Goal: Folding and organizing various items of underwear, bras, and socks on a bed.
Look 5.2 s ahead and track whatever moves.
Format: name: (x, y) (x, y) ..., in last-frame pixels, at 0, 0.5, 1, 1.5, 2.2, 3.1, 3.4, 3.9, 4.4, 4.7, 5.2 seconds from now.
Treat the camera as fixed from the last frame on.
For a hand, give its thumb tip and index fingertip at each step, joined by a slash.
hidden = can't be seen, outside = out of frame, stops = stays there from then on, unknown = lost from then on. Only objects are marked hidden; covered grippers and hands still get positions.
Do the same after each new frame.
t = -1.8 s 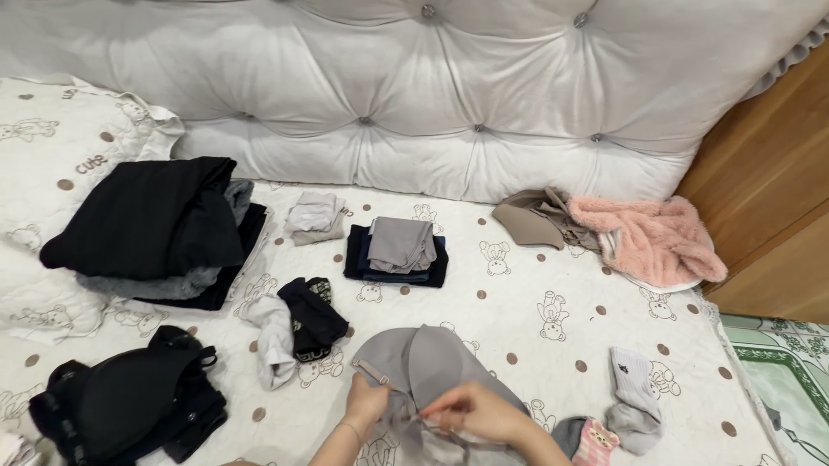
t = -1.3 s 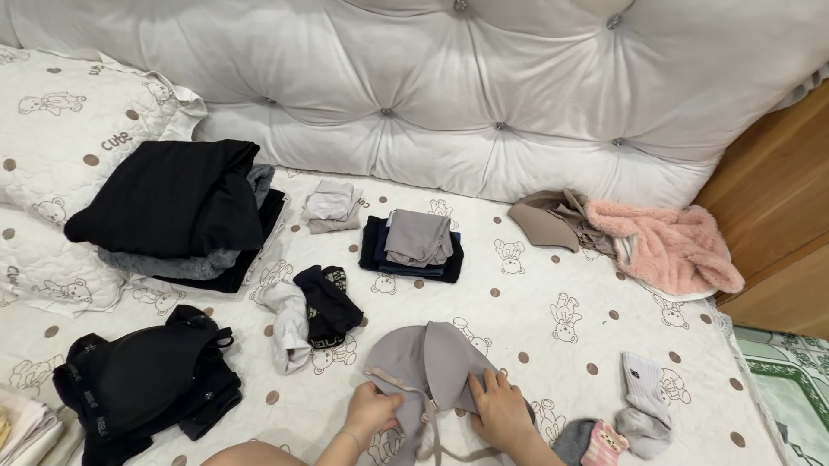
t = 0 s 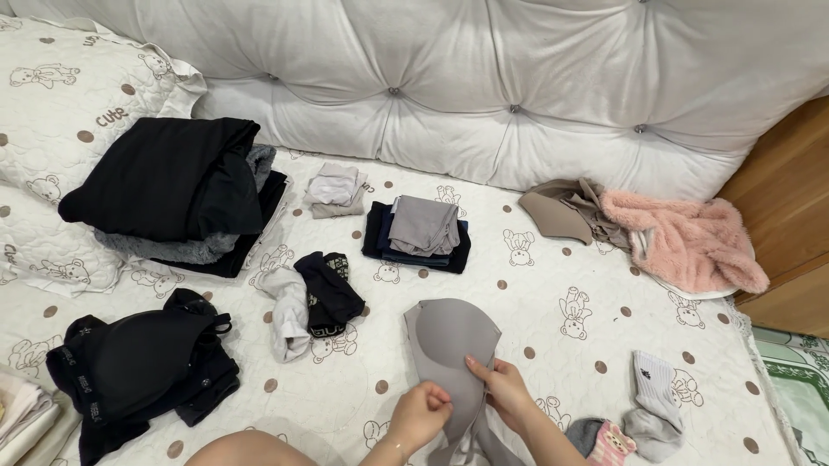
grey bra: (453, 356) (430, 343) (360, 340) (130, 340) (112, 353) (99, 343) stops
grey ankle sock: (582, 435) (582, 435) (582, 435) (582, 435) (582, 435) (582, 435) (582, 435) (561, 447) (657, 376) (672, 361) (641, 325)
pink striped sock: (610, 445) (610, 445) (610, 445) (610, 445) (610, 445) (610, 445) (610, 445) outside (573, 414) stops
left hand: (452, 407)/(452, 405) (387, 326)/(431, 337) (357, 352)/(356, 336) (139, 366)/(134, 351) (144, 385)/(130, 389) (315, 365)/(298, 352) (470, 374)/(470, 368) (495, 378)/(491, 373) (619, 383)/(607, 365) (654, 376)/(643, 371) (618, 336)/(605, 315)
right hand: (468, 356)/(467, 362) (462, 361)/(459, 373) (396, 354)/(396, 363) (176, 329)/(195, 272) (96, 334)/(122, 280) (433, 338)/(432, 318) (580, 373)/(579, 374) (576, 415)/(588, 413) (663, 372)/(672, 376) (803, 419)/(793, 413) (768, 435)/(770, 440)

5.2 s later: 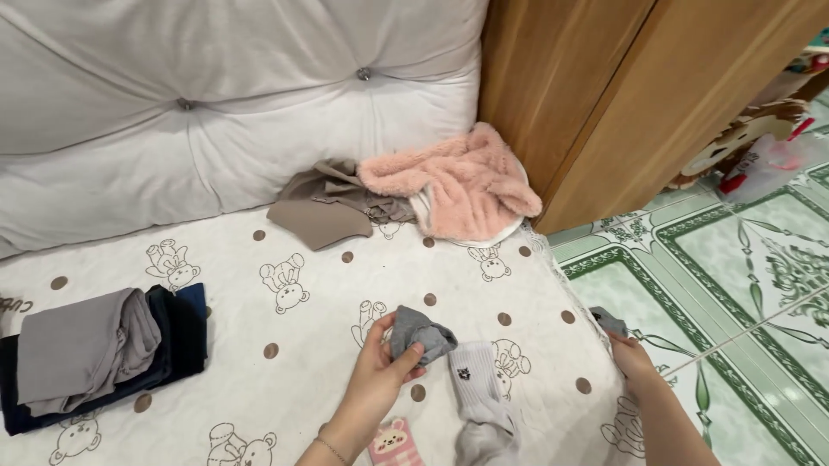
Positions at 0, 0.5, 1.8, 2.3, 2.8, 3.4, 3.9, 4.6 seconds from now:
grey ankle sock: (420, 335) (383, 331) outside outside outside outside outside outside
grey ankle sock: (609, 322) (616, 305) outside outside outside outside outside outside
left hand: (418, 344)/(405, 317) (382, 326)/(352, 323) outside outside outside outside outside outside
right hand: (602, 334)/(608, 332) (634, 322)/(625, 323) outside outside outside outside outside outside

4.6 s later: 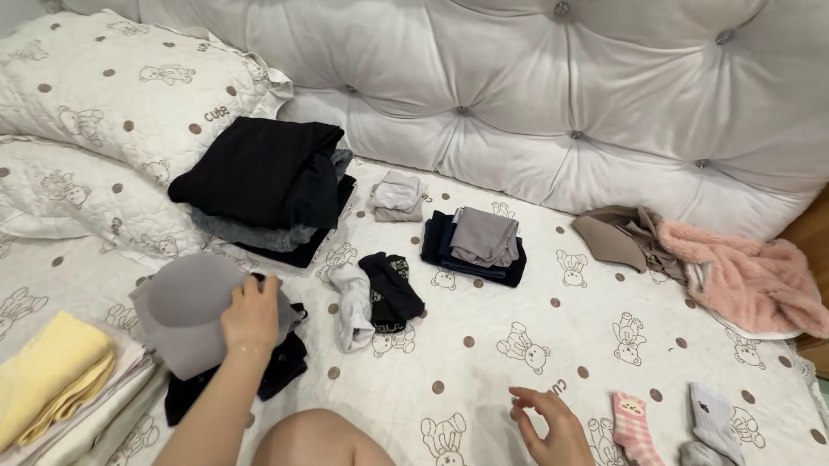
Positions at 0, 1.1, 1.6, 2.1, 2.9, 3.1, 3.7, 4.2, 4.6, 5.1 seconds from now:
grey ankle sock: (284, 315) (312, 320) stops
grey ankle sock: (286, 318) (314, 325) stops
white sock with black logo: (712, 427) (712, 427) (642, 382) (631, 375) (376, 293) (366, 303) (369, 295) stops
pink striped sock: (635, 431) (635, 431) (635, 431) (635, 431) (635, 431) (633, 444) (595, 362) (595, 385) stops
beige bra: (619, 238) (619, 238) (619, 238) (619, 238) (619, 238) (619, 238) (619, 238) (619, 238) (619, 238) (592, 297)
left hand: (267, 314)/(270, 284) (366, 351)/(368, 351) (502, 401)/(490, 400) (475, 368)/(472, 372) (385, 306)/(371, 300) (366, 326)/(341, 295) (484, 356)/(471, 317) (533, 359)/(526, 307) (544, 356)/(525, 309) (535, 376)/(502, 321)
right hand: (518, 413)/(511, 391) (696, 459)/(704, 460) (661, 379)/(652, 372) (612, 364)/(609, 365) (577, 378)/(575, 362) (625, 422)/(630, 429) (612, 367)/(606, 358) (636, 308)/(634, 300) (606, 280)/(612, 279) (579, 368)/(573, 356)

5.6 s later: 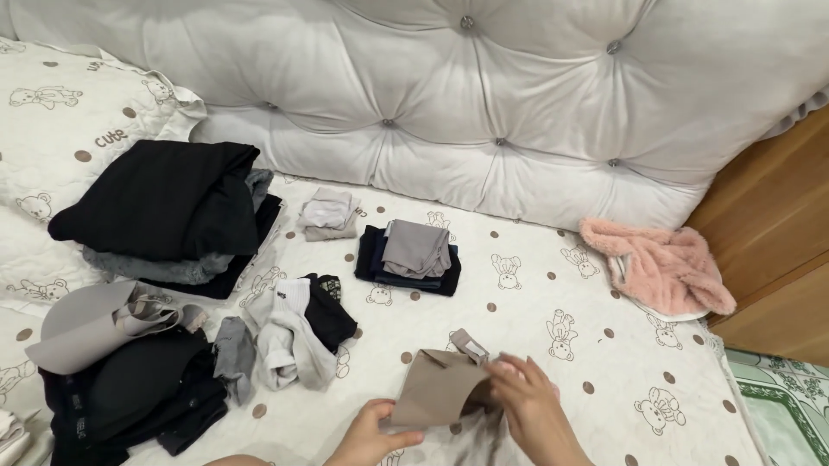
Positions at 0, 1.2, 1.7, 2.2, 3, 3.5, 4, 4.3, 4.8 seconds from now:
beige bra: (447, 388) (446, 411) (367, 393) (99, 352) (115, 392) (118, 359) (75, 378) stops
left hand: (422, 431)/(407, 413) (448, 433)/(449, 425) (356, 396)/(366, 376) (82, 353)/(93, 339) (185, 367)/(163, 338) (164, 342)/(148, 325) (165, 371)/(138, 345) (186, 355)/(165, 327) (182, 321)/(171, 298)
right hand: (496, 393)/(483, 367) (461, 421)/(476, 357) (406, 362)/(396, 340) (335, 346)/(325, 329) (324, 334)/(316, 325) (392, 297)/(383, 288) (410, 294)/(399, 281) (434, 302)/(419, 283) (465, 272)/(444, 257)

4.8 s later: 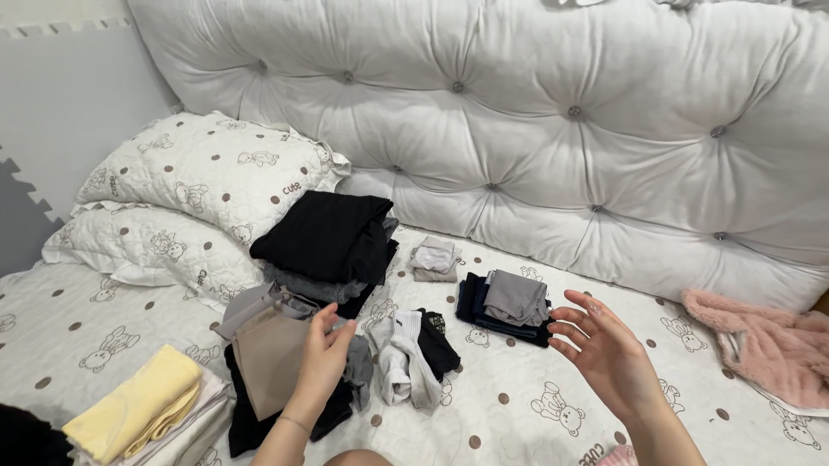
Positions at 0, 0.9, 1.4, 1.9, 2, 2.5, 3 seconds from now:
left hand: (350, 323)/(337, 306) (323, 319)/(326, 308) (301, 340)/(306, 327) (313, 274)/(308, 265) (315, 258)/(305, 249) (343, 221)/(330, 210) (326, 212)/(316, 205)
right hand: (590, 311)/(567, 297) (547, 306)/(525, 306) (516, 261)/(501, 277) (444, 251)/(430, 272) (433, 258)/(421, 279) unknown

